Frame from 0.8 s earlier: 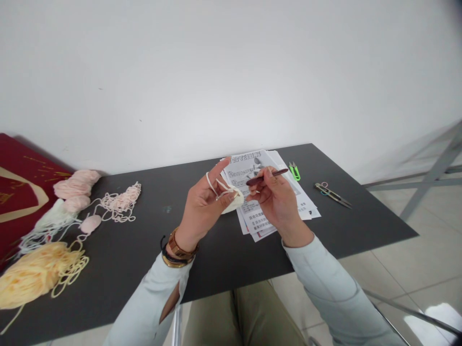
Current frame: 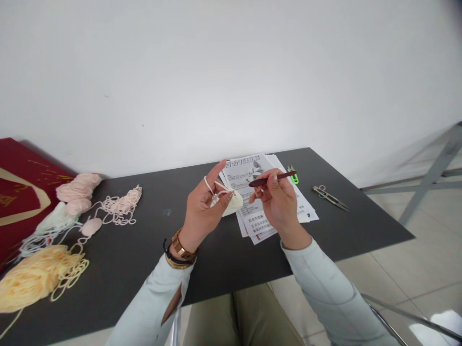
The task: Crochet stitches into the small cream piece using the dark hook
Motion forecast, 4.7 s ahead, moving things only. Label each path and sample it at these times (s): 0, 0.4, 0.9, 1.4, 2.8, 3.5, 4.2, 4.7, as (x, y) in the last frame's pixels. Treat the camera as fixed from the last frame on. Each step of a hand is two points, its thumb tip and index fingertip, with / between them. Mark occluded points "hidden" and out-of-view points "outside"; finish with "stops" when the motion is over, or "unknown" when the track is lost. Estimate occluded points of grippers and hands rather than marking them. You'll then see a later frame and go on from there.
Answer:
dark red crochet hook: (267, 180) (270, 183) (267, 181) (266, 180) (255, 183) (267, 180) (262, 182) (258, 186)
small cream crochet piece with working yarn: (230, 191) (227, 191) (229, 190) (232, 192) (231, 191) (232, 193) (237, 203) (238, 204)
left hand: (235, 194)/(222, 162) (231, 193)/(214, 160) (233, 193)/(216, 160) (236, 194)/(223, 160) (234, 191)/(223, 166) (236, 194)/(226, 166) (241, 204)/(236, 173) (240, 206)/(238, 173)
right hand: (272, 173)/(263, 180) (272, 180)/(266, 182) (271, 172)/(265, 181) (271, 172)/(265, 180) (256, 175)/(253, 182) (268, 171)/(264, 181) (262, 169)/(263, 185) (257, 171)/(261, 189)

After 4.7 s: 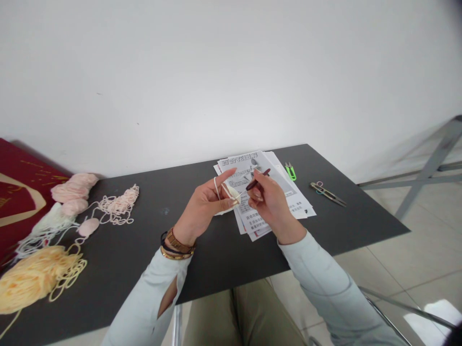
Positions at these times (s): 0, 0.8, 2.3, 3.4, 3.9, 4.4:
dark red crochet hook: (255, 182) (246, 185) (260, 181) (252, 161) (253, 164) (255, 165)
small cream crochet piece with working yarn: (235, 200) (231, 186) (236, 187) (232, 180) stops
left hand: (237, 202)/(234, 170) (231, 186)/(210, 159) (183, 171)/(187, 173) (191, 150)/(212, 151) (163, 147)/(186, 143) (208, 149)/(207, 178)
right hand: (253, 167)/(258, 185) (237, 183)/(237, 181) (238, 186)/(242, 177) (238, 172)/(237, 164) (239, 174)/(238, 167) (238, 175)/(238, 167)

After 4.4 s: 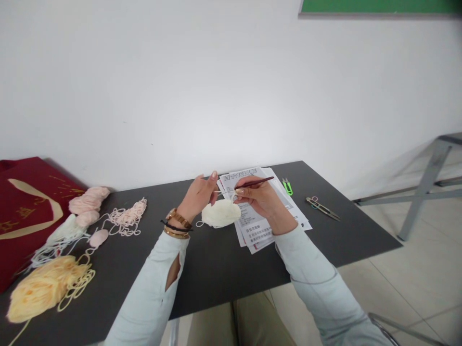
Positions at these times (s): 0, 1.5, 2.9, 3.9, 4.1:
dark red crochet hook: (251, 183) (240, 187) (228, 194) (252, 178) (252, 179)
small cream crochet piece with working yarn: (234, 195) (225, 193) (214, 195) (227, 199) (228, 200)
left hand: (213, 170)/(212, 193) (226, 189)/(217, 167) (219, 190)/(209, 173) (230, 198)/(221, 170) (231, 200)/(222, 172)
right hand: (237, 191)/(238, 185) (233, 184)/(230, 182) (227, 200)/(220, 198) (250, 174)/(248, 179) (251, 175)/(249, 180)

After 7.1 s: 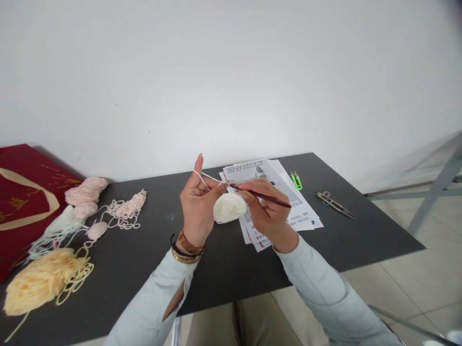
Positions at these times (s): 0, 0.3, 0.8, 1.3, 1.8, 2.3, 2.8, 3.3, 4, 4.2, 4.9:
dark red crochet hook: (256, 194) (264, 184) (264, 184) (270, 175) (261, 175) (253, 179) (251, 184) (258, 180) (262, 178) (264, 177) (268, 176)
small cream crochet piece with working yarn: (225, 184) (230, 185) (230, 188) (232, 191) (230, 190) (229, 185) (224, 187) (223, 187) (224, 187) (224, 190) (226, 195)
left hand: (227, 183)/(201, 155) (233, 185)/(208, 158) (234, 187)/(214, 160) (235, 192)/(220, 162) (235, 190)/(219, 160) (232, 186)/(213, 161) (223, 189)/(223, 163) (224, 187)/(220, 161) (225, 188)/(221, 162) (226, 190)/(221, 162) (230, 196)/(227, 167)
right hand: (243, 194)/(238, 187) (253, 183)/(248, 182) (254, 183)/(249, 182) (263, 171)/(259, 177) (257, 166)/(254, 176) (245, 175)/(241, 176) (242, 185)/(240, 180) (252, 175)/(249, 174) (258, 173)/(254, 173) (259, 174)/(257, 173) (262, 174)/(260, 174)

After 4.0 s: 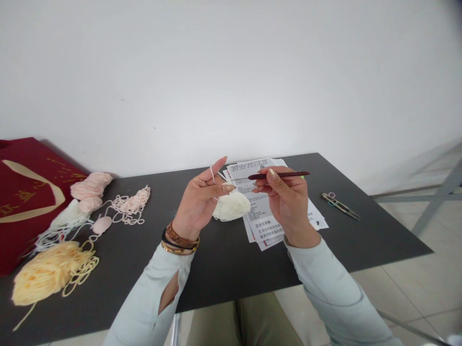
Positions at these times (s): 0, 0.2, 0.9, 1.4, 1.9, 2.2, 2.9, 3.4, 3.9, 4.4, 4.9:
small cream crochet piece with working yarn: (232, 185) (232, 187) (234, 193) (234, 196) (235, 197) (235, 197) (236, 199) (237, 198) (237, 191) stops
left hand: (234, 185)/(229, 159) (234, 187)/(229, 159) (239, 194)/(235, 164) (239, 199)/(238, 168) (240, 201)/(240, 170) (239, 201)/(239, 170) (241, 202)/(241, 172) (243, 200)/(242, 172) (243, 193)/(244, 174) (243, 191)/(243, 174) (243, 195)/(239, 168)

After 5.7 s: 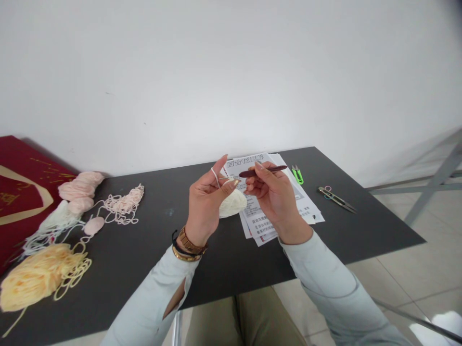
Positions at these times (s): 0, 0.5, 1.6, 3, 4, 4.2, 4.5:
dark red crochet hook: (258, 172) (259, 172) (260, 172) (269, 169) stops
small cream crochet piece with working yarn: (235, 180) (235, 179) (222, 177) (225, 182) stops
left hand: (238, 181)/(225, 156) (239, 182)/(226, 159) (223, 178)/(217, 151) (229, 184)/(222, 156) (230, 183)/(221, 153) stops
right hand: (255, 162)/(256, 171) (254, 163)/(254, 169) (258, 166)/(254, 166) (267, 164)/(263, 165) stops

